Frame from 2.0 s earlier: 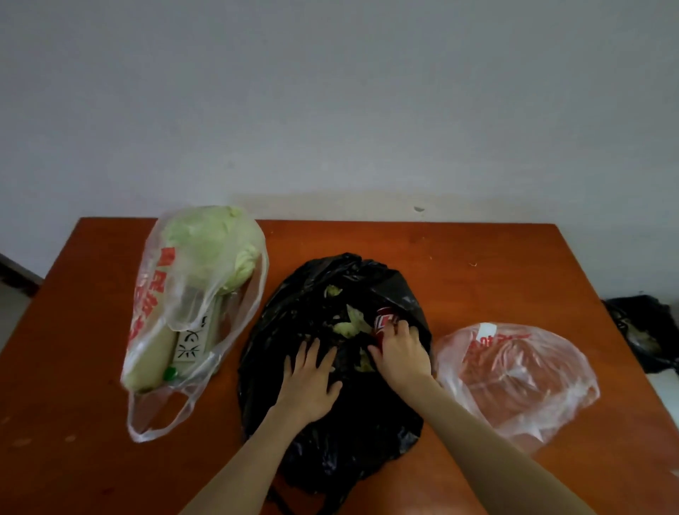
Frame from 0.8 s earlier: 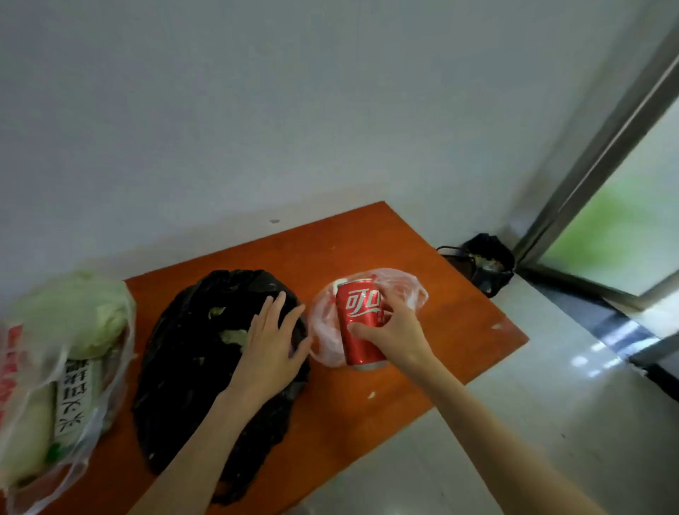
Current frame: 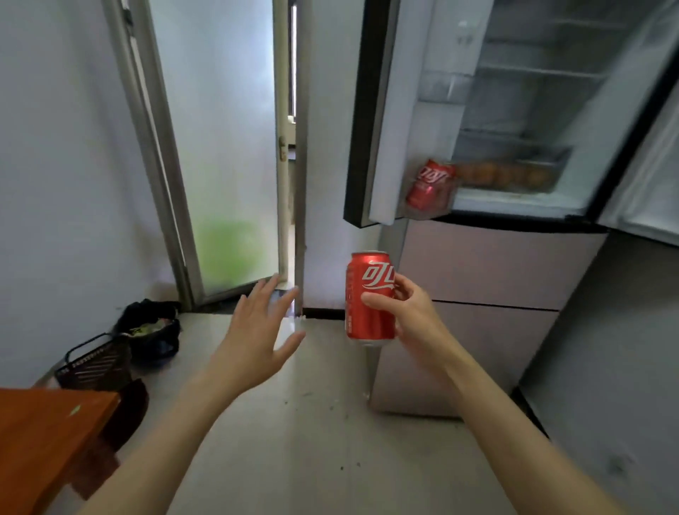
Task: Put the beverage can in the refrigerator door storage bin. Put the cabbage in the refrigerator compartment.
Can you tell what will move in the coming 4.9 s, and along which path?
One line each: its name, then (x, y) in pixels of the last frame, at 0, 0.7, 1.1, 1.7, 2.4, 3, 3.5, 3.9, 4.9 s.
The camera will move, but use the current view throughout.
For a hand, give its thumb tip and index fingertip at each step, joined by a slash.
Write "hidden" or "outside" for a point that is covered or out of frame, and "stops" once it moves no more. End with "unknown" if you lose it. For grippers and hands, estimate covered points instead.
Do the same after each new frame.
red cola can: (370, 297) (499, 109) (476, 31) (437, 75) (438, 79) (438, 79) hidden hidden hidden
left hand: (307, 329)/(294, 284) (441, 117)/(438, 79) (453, 105)/(446, 69) (438, 109)/(444, 67) (425, 153)/(431, 112) (369, 361)/(344, 331) outside unknown
right hand: (360, 296)/(375, 272) (508, 94)/(514, 85) (487, 20)/(503, 8) (448, 58)/(461, 37) (455, 125)/(468, 96) (403, 330)/(395, 291) outside unknown

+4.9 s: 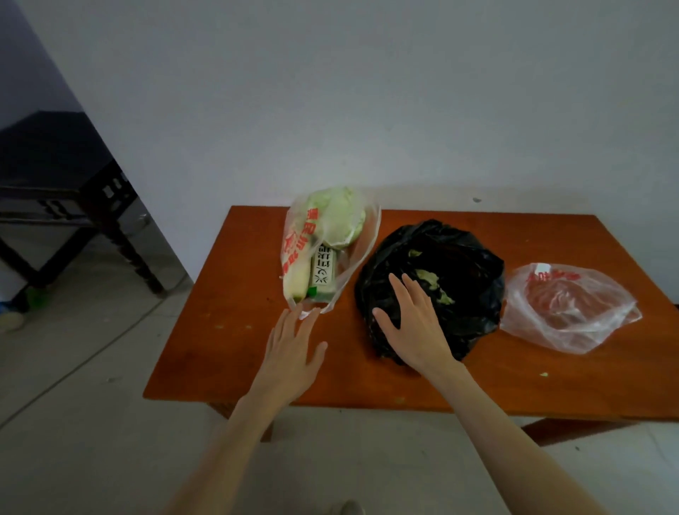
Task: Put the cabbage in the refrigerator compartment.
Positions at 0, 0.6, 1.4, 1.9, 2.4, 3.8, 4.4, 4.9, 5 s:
green cabbage: (336, 217) (336, 217) (336, 217) (336, 217) (336, 217) (336, 228) (331, 242) (333, 225) (333, 224)
clear plastic grocery bag with red print: (327, 251) (327, 251) (327, 242) (328, 241) (323, 239) (327, 232) (323, 239) (322, 219) (321, 220)
left hand: (325, 337)/(316, 301) (365, 226)/(352, 190) (334, 200)/(332, 201) (320, 206)/(327, 194) (324, 189)/(325, 188) (335, 195)/(338, 194) (337, 199)/(337, 203) (336, 192)/(345, 193) (338, 190)/(346, 193)
right hand: (374, 305)/(391, 269) (373, 219)/(390, 206) (373, 217)/(367, 222) (358, 218)/(360, 215) (359, 207)/(359, 206) (361, 208)/(367, 212) (361, 213)/(351, 217) (351, 196)/(345, 206) (349, 200)/(343, 207)

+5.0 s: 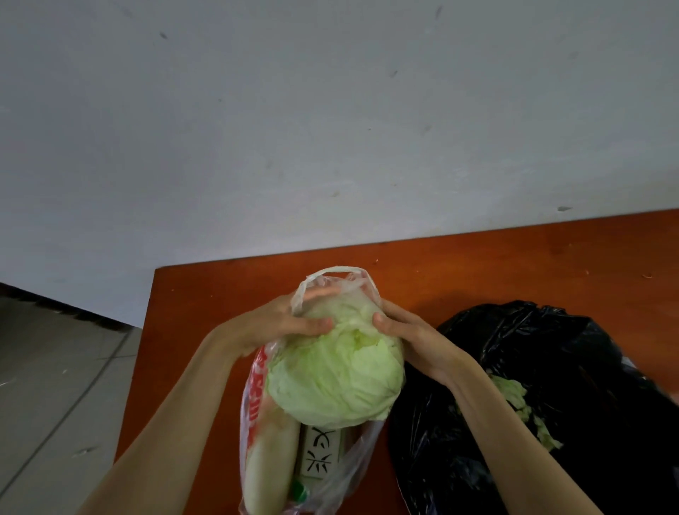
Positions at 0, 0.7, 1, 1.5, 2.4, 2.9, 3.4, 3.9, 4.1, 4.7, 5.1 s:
green cabbage: (336, 361) (336, 349) (348, 339) (357, 350) hidden hidden hidden hidden hidden hidden hidden
clear plastic grocery bag with red print: (316, 425) (310, 416) (315, 409) stops
left hand: (341, 324)/(353, 288) (318, 287)/(318, 287) (306, 292)/(290, 269) (366, 373)/(312, 301) unknown
right hand: (364, 317)/(349, 300) (364, 303)/(356, 284) (378, 286)/(372, 280) (359, 344)/(391, 291) unknown

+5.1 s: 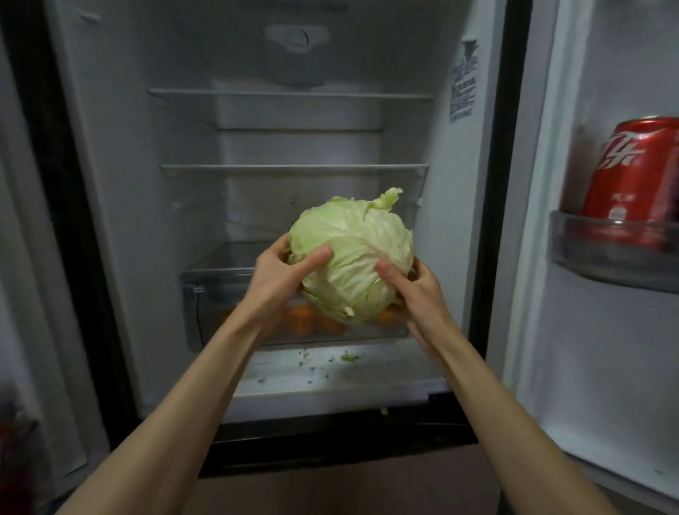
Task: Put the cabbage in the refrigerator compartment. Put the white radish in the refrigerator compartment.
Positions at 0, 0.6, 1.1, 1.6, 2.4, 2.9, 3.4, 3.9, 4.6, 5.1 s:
green cabbage: (351, 259) (354, 224) (362, 217) (352, 213) (352, 224) (352, 224) hidden hidden hidden hidden
left hand: (332, 252)/(316, 232) (341, 210)/(338, 221) (351, 197)/(345, 209) (344, 218)/(338, 207) (291, 292)/(279, 249) outside unknown
right hand: (375, 265)/(385, 251) (363, 209)/(371, 214) (360, 214)/(372, 210) (352, 221)/(364, 200) (318, 298)/(326, 251) outside unknown

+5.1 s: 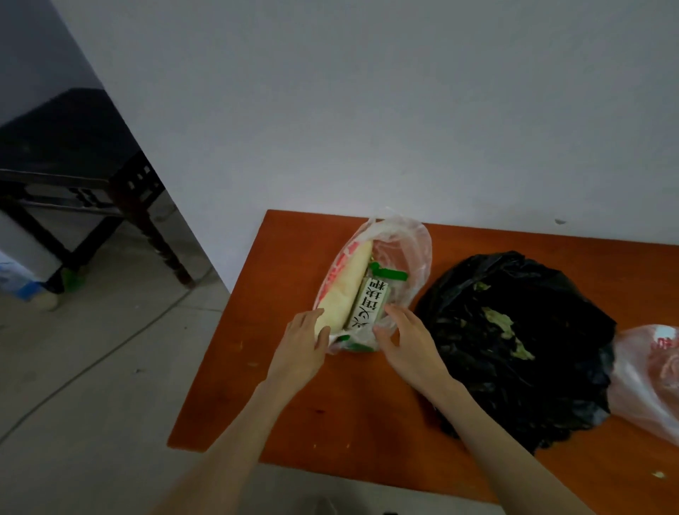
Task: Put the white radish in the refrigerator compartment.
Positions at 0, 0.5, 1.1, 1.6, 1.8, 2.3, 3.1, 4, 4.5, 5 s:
white radish: (344, 289) (342, 292) (337, 269) (345, 294) (356, 301) (427, 456) hidden hidden hidden hidden
left hand: (327, 323)/(323, 305) (338, 334)/(321, 299) (328, 277)/(329, 288) (328, 314)/(325, 313) (337, 331)/(341, 321) (433, 433)/(428, 387) unknown
right hand: (373, 323)/(381, 300) (357, 337)/(360, 311) (361, 311)/(362, 315) (345, 271)/(344, 283) (352, 283)/(352, 289) (410, 469)/(447, 427) unknown

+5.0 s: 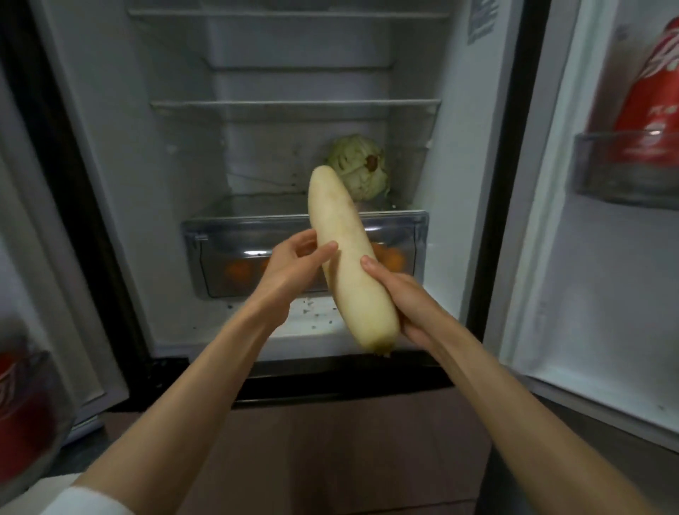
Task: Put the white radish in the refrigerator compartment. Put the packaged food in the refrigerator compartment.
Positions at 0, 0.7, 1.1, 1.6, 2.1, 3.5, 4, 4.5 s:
white radish: (351, 260) (310, 188) (312, 188) (307, 188) (306, 181) hidden hidden hidden
left hand: (336, 242)/(326, 230) (299, 173)/(305, 179) (304, 172)/(311, 173) (300, 177)/(305, 185) (290, 184)/(279, 161) unknown
right hand: (356, 262)/(351, 276) (299, 166)/(301, 179) (304, 171)/(309, 177) (298, 186)/(306, 186) (314, 194)/(326, 169) unknown

